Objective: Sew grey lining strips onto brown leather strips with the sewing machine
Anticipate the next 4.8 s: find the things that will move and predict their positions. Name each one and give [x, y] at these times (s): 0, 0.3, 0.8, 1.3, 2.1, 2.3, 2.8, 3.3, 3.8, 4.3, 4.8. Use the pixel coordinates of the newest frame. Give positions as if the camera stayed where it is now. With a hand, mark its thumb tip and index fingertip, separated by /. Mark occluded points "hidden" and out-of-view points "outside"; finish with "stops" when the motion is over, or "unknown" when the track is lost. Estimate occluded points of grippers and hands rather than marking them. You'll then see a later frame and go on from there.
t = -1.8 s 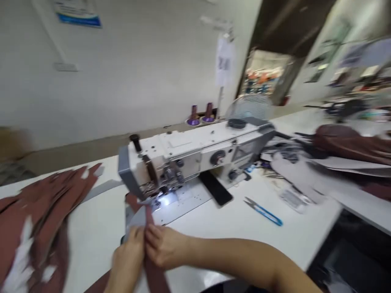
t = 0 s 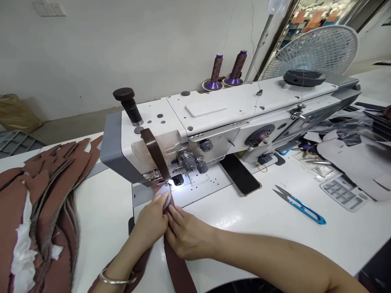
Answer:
brown leather strip with grey lining: [173, 257] [174, 256] [175, 267] [175, 262] [171, 258] [170, 257] [167, 257] [166, 253] [163, 248] [166, 230] [170, 203]
left hand: [160, 215]/[170, 192] [161, 209]/[168, 190] [163, 221]/[167, 205] [164, 210]/[167, 197] [165, 204]/[168, 195] [165, 204]/[168, 196] [165, 201]/[167, 193] [159, 207]/[166, 194] [161, 207]/[167, 198] [163, 206]/[170, 204] [165, 201]/[169, 203]
right hand: [170, 233]/[166, 223] [171, 228]/[166, 219] [173, 241]/[168, 229] [170, 233]/[166, 221] [170, 226]/[164, 215] [170, 225]/[164, 214] [170, 226]/[164, 215] [167, 239]/[164, 225] [167, 233]/[163, 219] [168, 232]/[163, 220] [169, 227]/[163, 217]

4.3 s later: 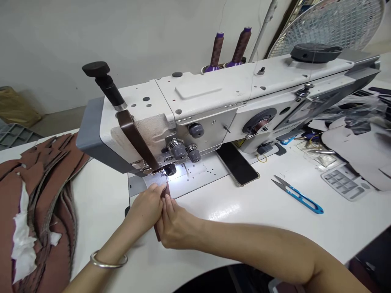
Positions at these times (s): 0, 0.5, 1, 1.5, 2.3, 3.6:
brown leather strip with grey lining: [161, 218] [166, 193] [163, 181] [164, 184] [163, 181] [164, 179]
left hand: [159, 196]/[166, 194] [160, 191]/[165, 193] [161, 188]/[166, 188] [161, 189]/[167, 191] [159, 186]/[165, 179] [161, 183]/[165, 180]
right hand: [163, 220]/[158, 209] [164, 216]/[159, 207] [164, 207]/[159, 197] [165, 209]/[160, 200] [168, 200]/[162, 192] [170, 195]/[163, 187]

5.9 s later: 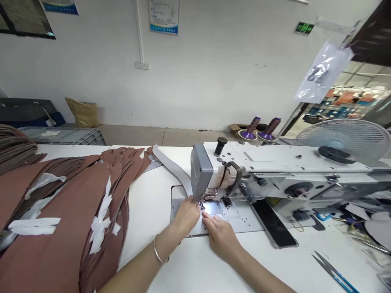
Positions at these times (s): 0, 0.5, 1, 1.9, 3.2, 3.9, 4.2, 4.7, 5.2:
brown leather strip with grey lining: [178, 173] [169, 205] [151, 271] [150, 259] [138, 249] [165, 250] [171, 243] [164, 262] [167, 254]
grey lining strip: hidden hidden hidden hidden outside outside outside [15, 186] [88, 220]
right hand: [212, 227]/[203, 223] [213, 228]/[202, 222] [190, 255]/[178, 237] [169, 249]/[165, 241] [163, 247]/[163, 245] [175, 241]/[164, 232] [182, 241]/[168, 233] [178, 242]/[169, 231] [175, 243]/[174, 243]

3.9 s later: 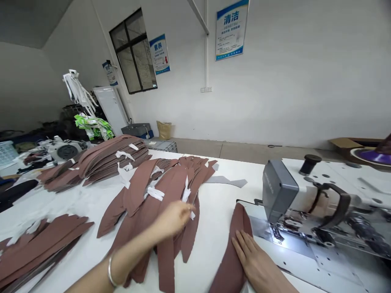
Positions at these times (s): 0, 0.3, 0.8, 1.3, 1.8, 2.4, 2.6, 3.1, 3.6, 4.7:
brown leather strip with grey lining: [232, 256] [240, 251] [233, 265] [235, 260] [249, 278] outside outside outside outside [270, 290]
grey lining strip: [128, 195] [133, 189] [160, 167] [186, 198] [218, 236] [238, 247] [239, 243] [237, 242] [239, 241] [255, 260]
left hand: [185, 211]/[192, 210] [152, 179]/[147, 178] [149, 161]/[150, 158] unknown
right hand: [243, 254]/[231, 239] [253, 256]/[236, 240] [247, 255]/[237, 239] [244, 255]/[242, 255] [254, 258]/[252, 255] [283, 280]/[280, 273] [285, 275]/[282, 271] [289, 275]/[284, 270] [290, 271]/[283, 263] [289, 282]/[288, 279]

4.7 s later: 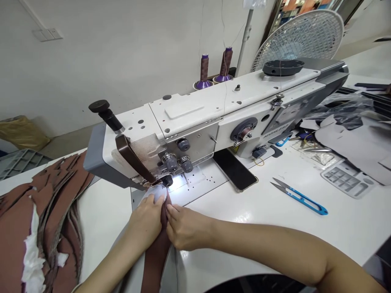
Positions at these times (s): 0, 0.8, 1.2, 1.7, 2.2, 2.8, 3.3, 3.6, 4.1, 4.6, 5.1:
brown leather strip with grey lining: [158, 252] [158, 260] [158, 261] [160, 261] [163, 260] [179, 256] [174, 252] [170, 248] [164, 233] [165, 226] [165, 210]
grey lining strip: [131, 252] [139, 269] [139, 271] [144, 268] [148, 263] [151, 259] [152, 244] [157, 198] [159, 193] [162, 197] [164, 196]
left hand: [154, 208]/[164, 195] [160, 209]/[166, 199] [162, 210]/[168, 200] [161, 212]/[168, 205] [160, 213]/[169, 200] [161, 213]/[169, 198] [160, 211]/[170, 201] [158, 210]/[169, 198] [160, 203]/[168, 196] [155, 211]/[165, 206] [161, 200]/[167, 199]
right hand: [168, 228]/[170, 224] [168, 224]/[166, 217] [168, 223]/[166, 219] [167, 224]/[165, 218] [168, 223]/[166, 220] [168, 222]/[169, 221] [168, 219]/[170, 220] [168, 219]/[168, 218] [166, 215]/[164, 208] [166, 223]/[166, 215] [167, 220]/[164, 213]

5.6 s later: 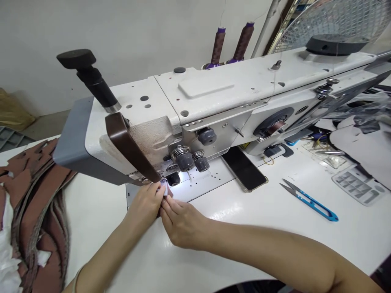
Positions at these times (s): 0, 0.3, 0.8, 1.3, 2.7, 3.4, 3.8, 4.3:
brown leather strip with grey lining: [169, 194] [166, 190] [163, 186] [160, 186] [125, 192] hidden hidden hidden
grey lining strip: [164, 189] [165, 187] [162, 185] [159, 184] [114, 199] hidden hidden hidden
left hand: [161, 193]/[167, 194] [159, 192]/[165, 191] [155, 190]/[161, 189] [153, 184]/[158, 187] [147, 255]/[146, 249] unknown
right hand: [166, 218]/[159, 209] [164, 217]/[157, 206] [165, 214]/[154, 199] [167, 217]/[154, 200] [173, 216]/[159, 213] [177, 211]/[161, 209] unknown

